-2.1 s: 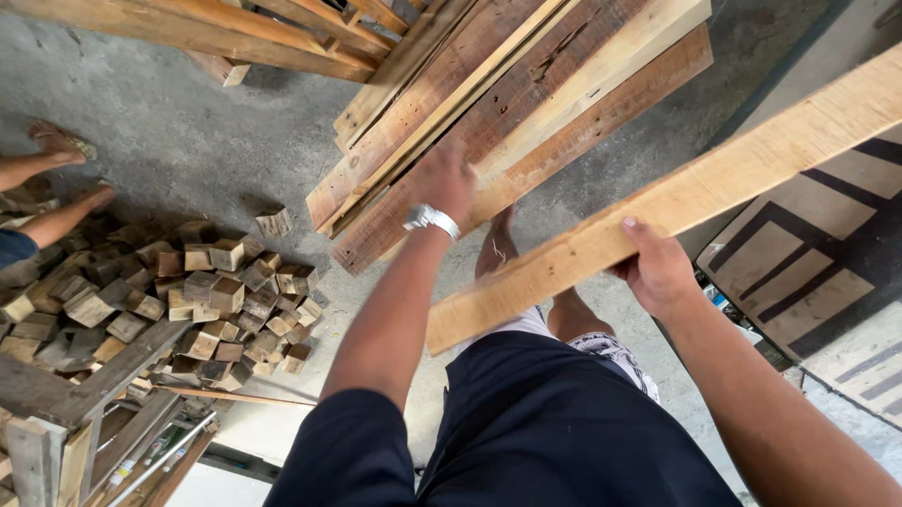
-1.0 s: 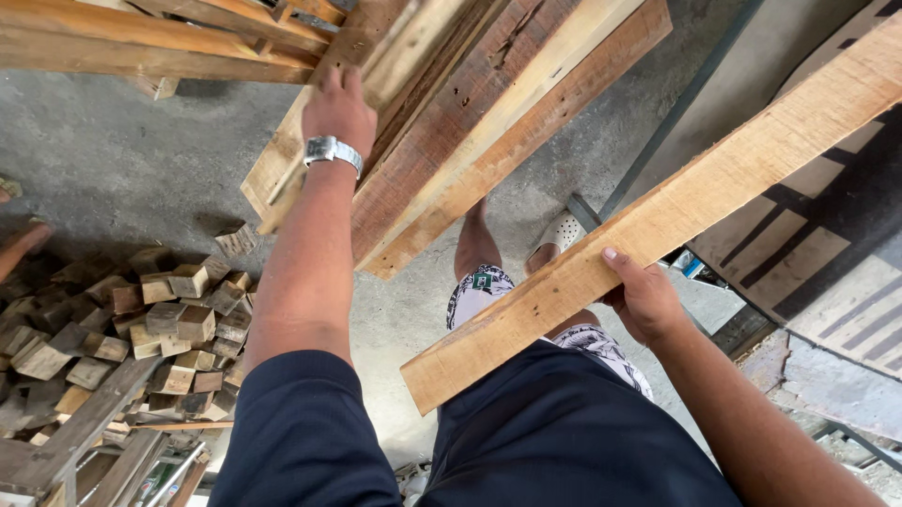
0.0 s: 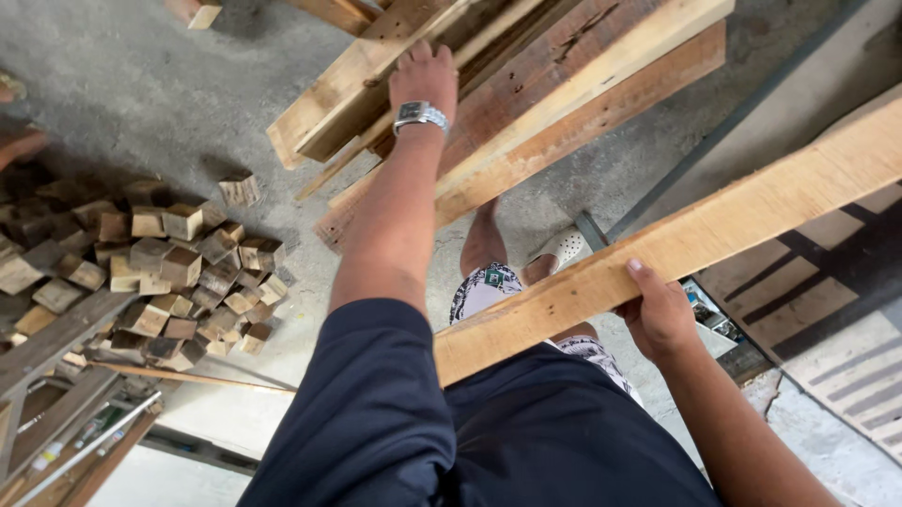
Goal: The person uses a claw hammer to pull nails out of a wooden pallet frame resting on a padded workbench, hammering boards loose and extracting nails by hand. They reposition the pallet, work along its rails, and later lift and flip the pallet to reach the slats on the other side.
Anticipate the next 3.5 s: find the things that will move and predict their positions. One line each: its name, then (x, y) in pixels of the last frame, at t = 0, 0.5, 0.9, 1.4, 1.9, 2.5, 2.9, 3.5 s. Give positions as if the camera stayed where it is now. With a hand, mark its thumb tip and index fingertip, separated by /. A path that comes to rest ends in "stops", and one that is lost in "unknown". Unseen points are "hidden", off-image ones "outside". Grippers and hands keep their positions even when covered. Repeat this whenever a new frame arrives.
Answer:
wide light tan plank: (691, 239) (707, 183) (825, 167) (875, 228) (860, 224) hidden hidden hidden
yellowish plank with dark saw marks: (423, 96) (611, 143) (717, 177) (731, 233) (716, 227) (570, 278) (649, 264) (614, 309)
reddish-brown plank with knot hole: (521, 87) (521, 87) (521, 87) (504, 87) (691, 130) (799, 190) (840, 227) (828, 268)
pale yellow plank with nail holes: (578, 87) (578, 87) (578, 87) (578, 87) (578, 87) (578, 87) (548, 92) (493, 89)
left hand: (454, 74)/(439, 58) (552, 199)/(544, 188) (628, 247)/(623, 231) (473, 139)/(437, 79) (584, 187)/(566, 115) (548, 119)/(522, 80) (457, 169)/(417, 128) (416, 134)/(392, 111)
right hand: (638, 264)/(623, 256) (669, 199)/(642, 180) (690, 197)/(668, 177) (773, 224)/(771, 186) (776, 215)/(765, 179) (830, 178)/(830, 123) (900, 257)/outside outside/(901, 247)

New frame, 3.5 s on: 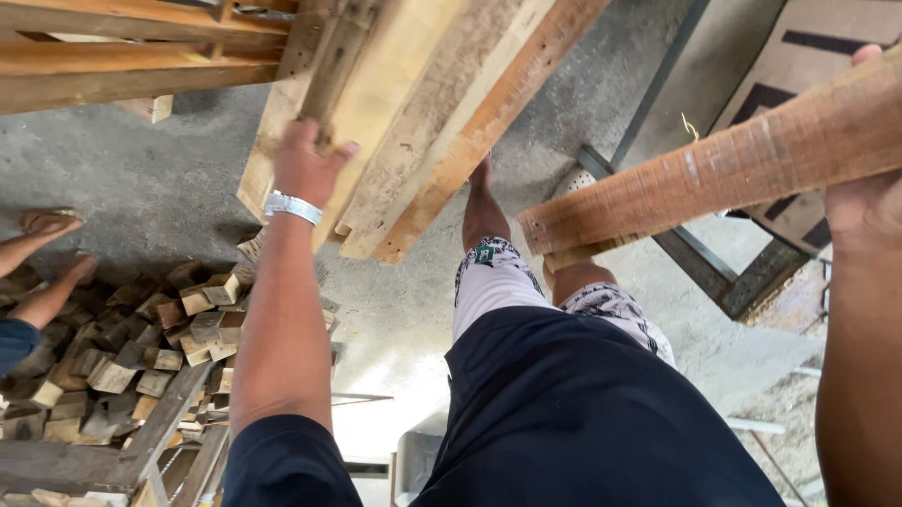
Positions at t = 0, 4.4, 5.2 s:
reddish-brown plank with knot hole: (761, 155) outside outside
pale yellow plank with nail holes: (381, 85) outside outside
left hand: (352, 148)/(322, 135) (179, 128)/(151, 144) (881, 337)/(857, 324)

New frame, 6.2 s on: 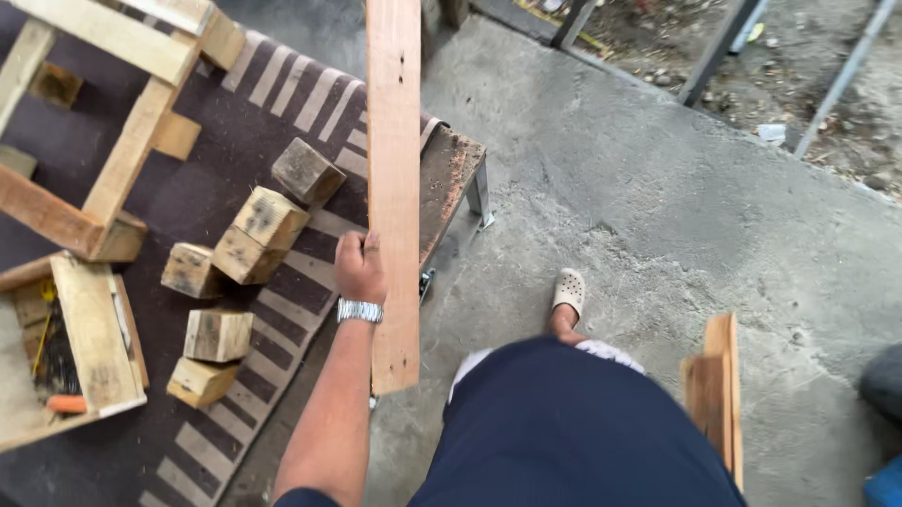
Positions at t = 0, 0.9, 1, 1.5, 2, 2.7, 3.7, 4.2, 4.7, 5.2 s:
wide light tan plank: (726, 408) outside outside hidden hidden hidden (20, 116) (35, 142) (42, 166) (44, 158)
yellowish plank with dark saw marks: hidden outside outside outside hidden hidden hidden (38, 128) (26, 135) (47, 122)
reddish-brown plank with knot hole: (705, 408) outside outside outside outside outside (65, 108) (53, 107) stops
rough pinkish-orange plank: (395, 134) outside (230, 13) (26, 31) (30, 65) (41, 68) (69, 68) stops
left hand: (372, 232)/(365, 248) (297, 72)/(300, 98) (288, 79)/(292, 103) (143, 88)/(148, 104) (88, 69)/(38, 99) (98, 74)/(70, 109) (57, 33)/(41, 50) (106, 109)/(92, 138) (83, 142)/(49, 168) (100, 143)/(85, 152)
right hand: (699, 488)/(720, 480) outside outside outside outside outside (18, 70)/outside (5, 101)/(6, 139) outside/(1, 151) (1, 116)/outside

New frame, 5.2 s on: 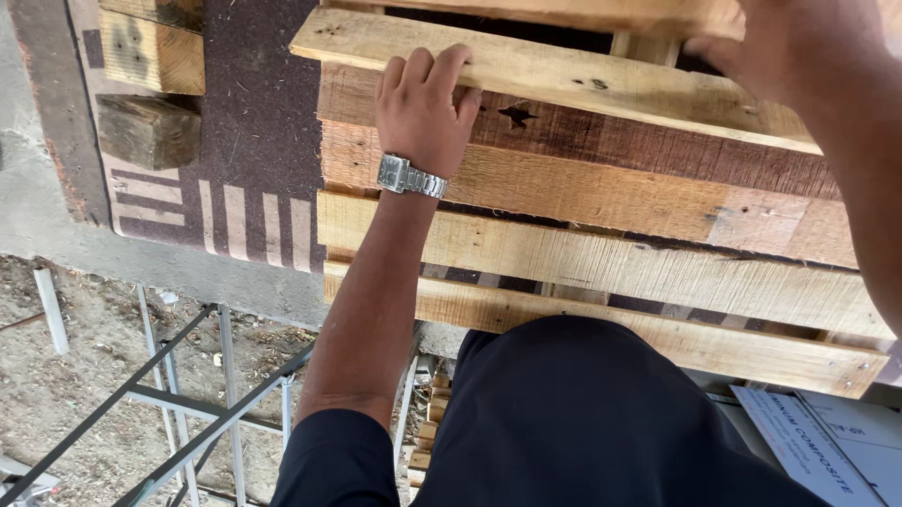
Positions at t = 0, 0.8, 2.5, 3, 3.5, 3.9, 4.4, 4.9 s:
wide light tan plank: (606, 11) outside outside outside (677, 3) (710, 1) (689, 27) (689, 27)
yellowish plank with dark saw marks: (578, 82) (725, 45) hidden hidden hidden hidden hidden hidden
reddish-brown plank with knot hole: (592, 141) (592, 141) (592, 141) (592, 141) (592, 141) (592, 141) (623, 110) (638, 105)
left hand: (474, 83)/(462, 55) (423, 148)/(370, 39) (352, 51)/(315, 14) outside outside outside (311, 93)/(307, 81) (314, 90)/(312, 71)
right hand: (686, 56)/outside (884, 155)/outside unknown

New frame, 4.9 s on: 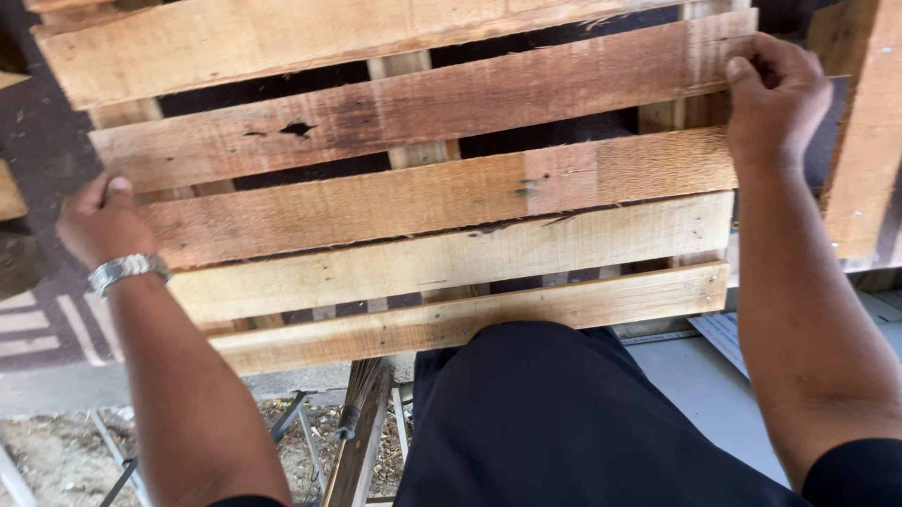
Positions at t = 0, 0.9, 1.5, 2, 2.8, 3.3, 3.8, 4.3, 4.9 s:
rough pinkish-orange plank: (444, 197) (444, 197) (456, 192) (456, 172) (456, 191) stops
pale cream plank: (451, 259) (451, 259) (451, 259) (451, 259) (463, 268) (474, 269) (483, 271) (498, 298) (476, 280)
left hand: (122, 178)/(113, 160) (120, 170)/(115, 163) (169, 251)/(149, 243) (160, 238)/(148, 233) (172, 309)/(162, 301) (176, 303)/(166, 299) (172, 304)/(156, 295) (164, 344)/(160, 337) (186, 321)/(170, 308)
right hand: (734, 71)/(744, 48) (730, 60)/(742, 35) (710, 153)/(734, 135) unknown

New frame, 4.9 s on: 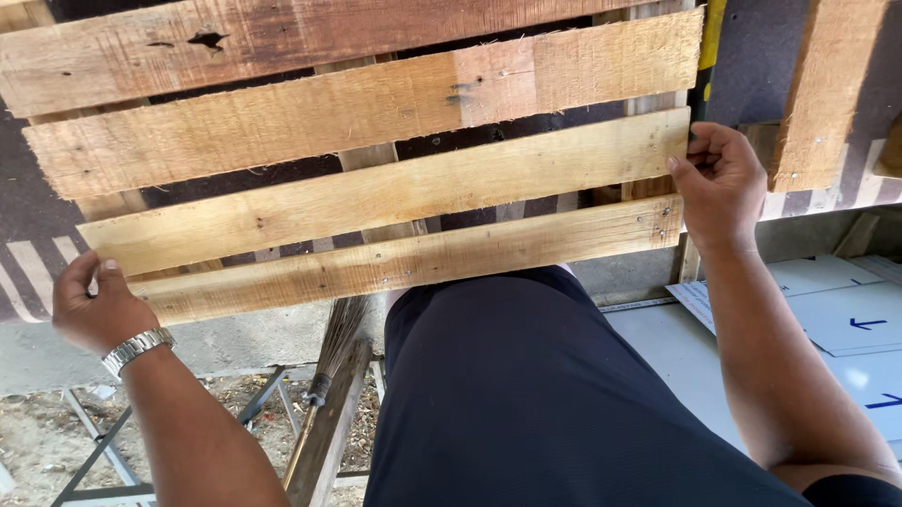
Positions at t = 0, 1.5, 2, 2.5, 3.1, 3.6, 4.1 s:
rough pinkish-orange plank: (374, 106) (374, 106) (374, 106) (374, 106) (374, 106) (410, 97) (407, 97)
pale cream plank: (395, 194) (416, 187) (405, 186) stops
left hand: (109, 264)/(88, 249) (113, 250)/(104, 243) (116, 256)/(111, 253) (110, 265)/(99, 256) (98, 258)/(96, 252) (70, 178)/(58, 177) (79, 185)/(70, 184)

